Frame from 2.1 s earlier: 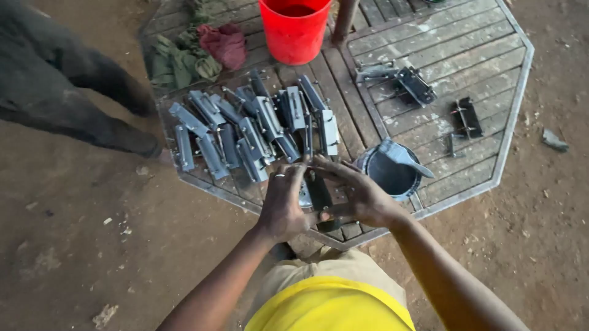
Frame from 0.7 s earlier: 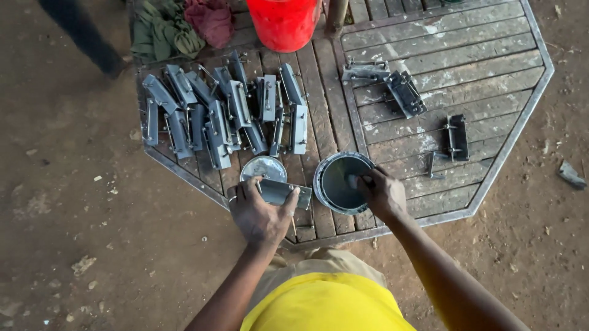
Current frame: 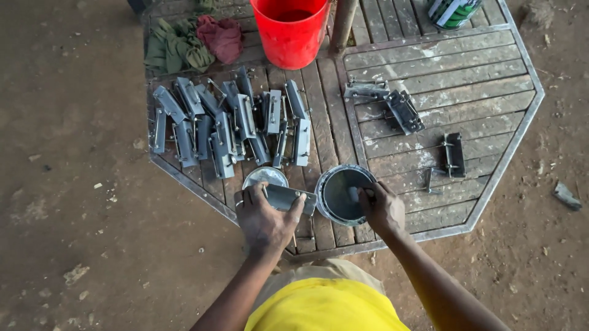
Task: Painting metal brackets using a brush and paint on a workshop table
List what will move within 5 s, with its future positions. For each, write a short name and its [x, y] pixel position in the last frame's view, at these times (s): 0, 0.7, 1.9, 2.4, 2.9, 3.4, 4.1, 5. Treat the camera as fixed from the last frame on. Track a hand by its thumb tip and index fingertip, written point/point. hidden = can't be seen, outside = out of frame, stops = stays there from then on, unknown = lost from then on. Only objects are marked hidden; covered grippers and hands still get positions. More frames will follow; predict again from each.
grey metal angle bracket: [287, 199] [284, 191] [294, 182] [292, 182] [285, 183] [288, 183] [289, 185] [293, 186]
paint-covered brush: [359, 194] [361, 208] [345, 203] [350, 201] [338, 215] [356, 204] [362, 207] [366, 193]
left hand: [297, 200]/[265, 185] [301, 193]/[264, 180] [314, 184]/[275, 173] [307, 177]/[271, 164] [292, 163]/[275, 175] [296, 168]/[282, 175] [299, 163]/[283, 170] [304, 165]/[284, 172]
right hand: [360, 191]/[366, 195] [362, 212]/[362, 210] [365, 198]/[359, 204] [376, 197]/[371, 201] [355, 227]/[350, 216] [370, 213]/[362, 203] [378, 214]/[370, 208] [398, 203]/[384, 198]

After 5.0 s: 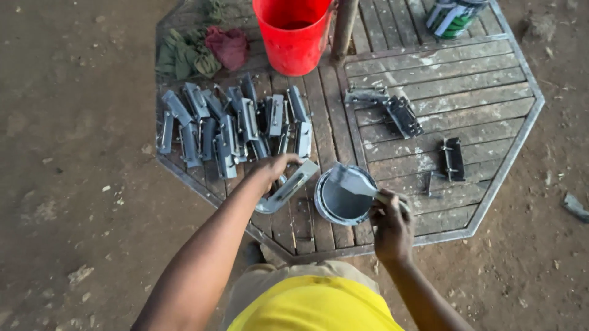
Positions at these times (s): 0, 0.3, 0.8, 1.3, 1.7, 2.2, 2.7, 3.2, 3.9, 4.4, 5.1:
grey metal angle bracket: [294, 183] [294, 181] [294, 165] [291, 160] [294, 167] [294, 166] [296, 166] [299, 177] [299, 191] stops
paint-covered brush: [363, 187] [340, 180] [327, 165] [314, 203] [337, 168] [331, 199] [332, 209] [344, 183] [356, 161] [359, 172] [347, 174]
left hand: [304, 162]/[286, 171] [297, 154]/[287, 167] [293, 136]/[283, 156] [284, 139]/[273, 154] [292, 141]/[284, 159] [289, 141]/[271, 158] [290, 145]/[271, 165] [303, 147]/[297, 170] [308, 166]/[299, 180] [308, 162]/[296, 176] [303, 157]/[290, 173]
right hand: [396, 199]/[382, 195] [368, 196]/[357, 188] [352, 184]/[344, 174] [327, 208]/[322, 206] [361, 179]/[353, 177] [356, 201]/[346, 205] [360, 208]/[353, 217] [379, 174]/[370, 178] [394, 161]/[387, 163] [381, 173]/[381, 174] [360, 174]/[362, 175]

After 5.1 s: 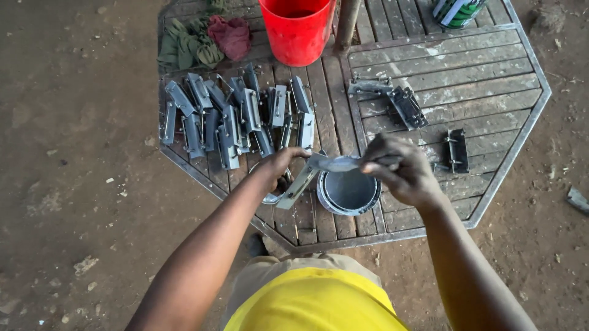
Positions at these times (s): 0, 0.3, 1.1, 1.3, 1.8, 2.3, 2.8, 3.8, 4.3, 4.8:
grey metal angle bracket: [299, 182] [300, 181] [298, 158] [296, 161] [290, 164] [280, 154] [273, 152] [273, 160] [280, 183] [277, 186]
paint-covered brush: [350, 164] [353, 159] [387, 145] [355, 166] [352, 170] [331, 177] [325, 176] [337, 174] [335, 207] [307, 199]
left hand: [305, 148]/[293, 165] [307, 148]/[295, 165] [306, 152]/[281, 154] [304, 153]/[278, 155] [302, 159]/[264, 154] [297, 154]/[263, 143] [292, 156]/[257, 143] [277, 164]/[261, 145] [257, 201]/[268, 154] [255, 200]/[264, 155]
right hand: [363, 164]/[364, 165] [366, 159]/[366, 161] [429, 140]/[415, 151] [388, 162]/[378, 171] [377, 169]/[371, 176] [352, 168]/[354, 181] [342, 168]/[343, 179] [372, 169]/[371, 179] [381, 167]/[370, 172] [318, 260]/[323, 237]

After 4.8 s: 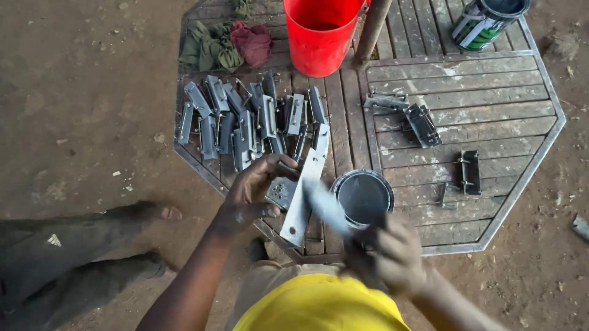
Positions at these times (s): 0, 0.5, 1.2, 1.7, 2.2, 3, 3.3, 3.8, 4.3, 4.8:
grey metal angle bracket: [303, 198] [310, 208] [326, 210] [329, 200] [300, 201] [277, 225] [292, 223] [336, 198] [349, 193] [344, 192]
paint-covered brush: [331, 213] [390, 167] [389, 186] [379, 230] [351, 281] [349, 266] [371, 243] [418, 212] [381, 184] [381, 185]
left hand: [282, 211]/[291, 165] [285, 229]/[302, 173] [303, 232]/[317, 174] [314, 219]/[315, 172] [288, 226]/[280, 174] [265, 260]/[257, 192] [276, 261]/[272, 188] [323, 222]/[313, 170] [352, 216]/[325, 177] [352, 214]/[318, 181]
right hand: [340, 276]/[346, 253] [440, 161]/[432, 176] [421, 204]/[412, 216] [423, 206]/[411, 224] [400, 263]/[391, 280] [411, 252]/[392, 258] [417, 240]/[403, 247] [438, 221]/[429, 219] [389, 197]/[392, 196] [403, 236]/[402, 240]

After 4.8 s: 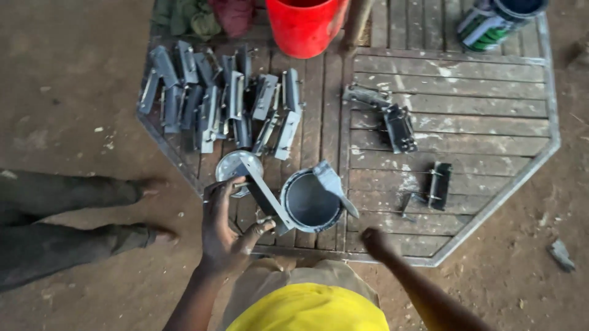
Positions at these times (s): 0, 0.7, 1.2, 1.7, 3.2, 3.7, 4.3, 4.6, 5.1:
grey metal angle bracket: [265, 196] [192, 235] [156, 252] [143, 270] [181, 266] [194, 252] [206, 260] [184, 274] [167, 261]
two bolts joined by a thin rod: hidden [275, 234] [224, 223] [210, 237] [200, 258] [195, 254] [213, 248] [191, 258] [173, 249]
left hand: [268, 220]/[239, 179] [198, 266]/[170, 218] [151, 286]/[137, 231] [128, 305]/[127, 244] [158, 311]/[156, 241] [127, 250]/[158, 232] [185, 255]/[190, 252] [156, 269]/[163, 278] [145, 266]/[158, 258]
right hand: [364, 236]/[362, 240] [278, 225]/[285, 221] [238, 254]/[242, 254] [223, 273]/[225, 269] [197, 268]/[201, 269] [209, 260]/[200, 250] [203, 281]/[179, 273] [176, 285]/[150, 288] [231, 246]/[215, 266]

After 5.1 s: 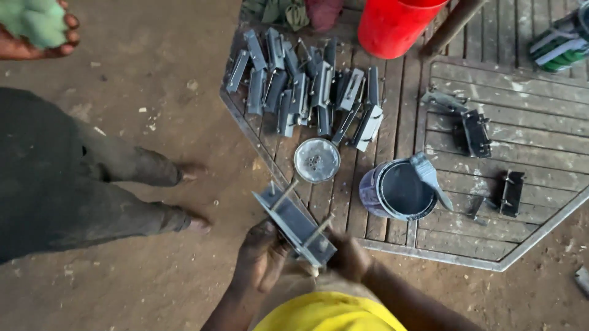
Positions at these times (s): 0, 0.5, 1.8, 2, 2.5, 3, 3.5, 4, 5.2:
grey metal angle bracket: [294, 225] [289, 226] [299, 229] [299, 233] [292, 240] [295, 246] [293, 248] [295, 243] [295, 234]
two bolts joined by a thin rod: [300, 214] [294, 216] [306, 226] [308, 228] [304, 236] [307, 242] [304, 243] [307, 241] [306, 230]
left hand: [275, 227]/[283, 221] [275, 229]/[284, 214] [286, 221]/[291, 222] [287, 224]/[292, 226] [283, 231]/[288, 234] [284, 235]/[291, 239] [281, 236]/[286, 242] [286, 234]/[291, 230] [284, 222]/[290, 223]
right hand: [326, 224]/[307, 242] [320, 165]/[313, 154] [321, 206]/[319, 199] [326, 202]/[324, 195] [323, 215]/[319, 206] [324, 224]/[323, 213] [321, 223]/[321, 216] [323, 205]/[330, 233] [317, 213]/[315, 201]

